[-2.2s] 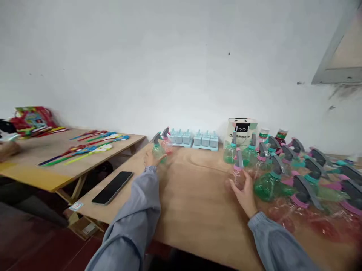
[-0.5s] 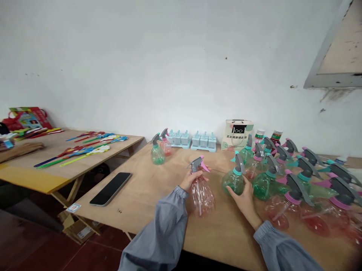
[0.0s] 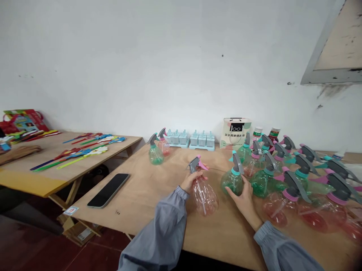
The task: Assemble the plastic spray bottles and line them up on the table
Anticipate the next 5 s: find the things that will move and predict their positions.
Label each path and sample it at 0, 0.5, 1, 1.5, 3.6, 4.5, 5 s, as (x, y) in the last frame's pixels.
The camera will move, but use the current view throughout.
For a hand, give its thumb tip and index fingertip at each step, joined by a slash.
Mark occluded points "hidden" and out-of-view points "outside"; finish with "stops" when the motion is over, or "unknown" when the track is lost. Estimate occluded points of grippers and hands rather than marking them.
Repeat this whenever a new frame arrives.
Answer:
pink spray bottle: (204, 192) (203, 191) (203, 192) (204, 194) (142, 161) stops
green spray bottle: (232, 179) (232, 179) (232, 179) (232, 179) (230, 181) (210, 189) (205, 190)
pink spray bottle: (282, 205) (282, 205) (282, 205) (282, 205) (282, 205) (260, 204) (250, 203)
left hand: (203, 172)/(205, 168) (201, 172)/(205, 167) (201, 173)/(204, 169) (202, 173)/(204, 171) (146, 160)/(130, 158) (214, 177)/(212, 163) (207, 173)/(207, 164)

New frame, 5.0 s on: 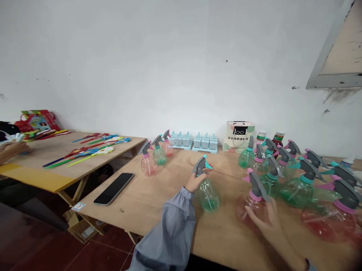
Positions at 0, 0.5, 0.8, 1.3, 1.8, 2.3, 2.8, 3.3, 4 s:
green spray bottle: (208, 191) (208, 192) (209, 195) (209, 192) (210, 192) (209, 194) (199, 189) (135, 182) hidden
pink spray bottle: (252, 207) (235, 184) stops
left hand: (210, 175)/(210, 166) (204, 173)/(205, 169) (210, 176)/(211, 168) (208, 173)/(209, 165) (205, 174)/(207, 167) (206, 175)/(208, 169) (202, 173)/(201, 165) (139, 165)/(134, 163) unknown
right hand: (247, 206)/(253, 195) (232, 183)/(237, 175) stops

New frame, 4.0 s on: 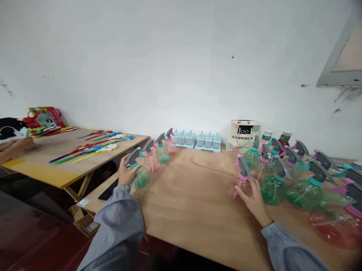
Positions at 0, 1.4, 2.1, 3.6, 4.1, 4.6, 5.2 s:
pink spray bottle: (240, 186) (217, 185) (217, 192) (217, 194) (217, 192) (218, 190) hidden
green spray bottle: (274, 187) (263, 186) (248, 185) stops
right hand: (236, 186)/(242, 178) (259, 182)/(266, 178) (245, 185)/(254, 175) stops

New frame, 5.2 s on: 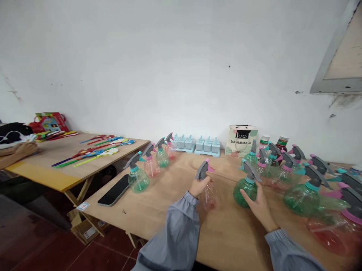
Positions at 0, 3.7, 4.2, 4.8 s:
green spray bottle: (245, 190) (229, 192) (221, 189) (207, 190)
right hand: (242, 189)/(250, 180) (227, 197)/(235, 183) (215, 200)/(222, 183) (251, 174)/(267, 168)

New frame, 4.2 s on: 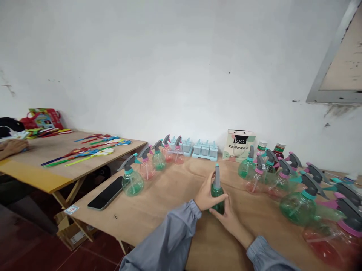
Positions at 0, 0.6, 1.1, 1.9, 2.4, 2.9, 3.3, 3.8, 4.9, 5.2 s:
green spray bottle: (218, 195) (203, 196) (204, 200) (206, 201) (206, 203) (207, 202) (208, 203) (206, 200) (172, 175) (169, 167)
pink spray bottle: (256, 179) (257, 179) (247, 189) (242, 191) stops
left hand: (227, 197)/(217, 171) (206, 179)/(205, 168) (204, 179)/(206, 171) (204, 180)/(203, 176) (207, 183)/(207, 176) (204, 181)/(205, 175) (204, 182)/(205, 175) (201, 181)/(201, 176) (179, 175)/(169, 165) (174, 169)/(167, 163)
right hand: (211, 206)/(218, 188) (248, 180)/(265, 175) (239, 193)/(254, 183) (234, 197)/(248, 185) stops

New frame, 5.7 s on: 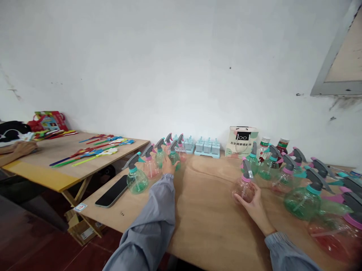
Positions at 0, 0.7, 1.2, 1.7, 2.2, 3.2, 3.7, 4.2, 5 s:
pink spray bottle: (244, 188) (230, 193) (212, 197) (210, 197) (212, 204) (212, 206) (212, 206) (198, 196) (179, 182)
green spray bottle: (251, 162) (251, 162) (250, 163) (246, 173) (246, 194) stops
left hand: (180, 159)/(171, 156) (213, 184)/(207, 167) (221, 185)/(213, 168) (215, 178)/(211, 169) (213, 183)/(216, 170) (213, 181)/(215, 177) (212, 181)/(213, 179) unknown
right hand: (237, 193)/(250, 183) (225, 200)/(234, 186) (243, 162)/(256, 157) (239, 172)/(254, 166) (244, 194)/(251, 184) stops

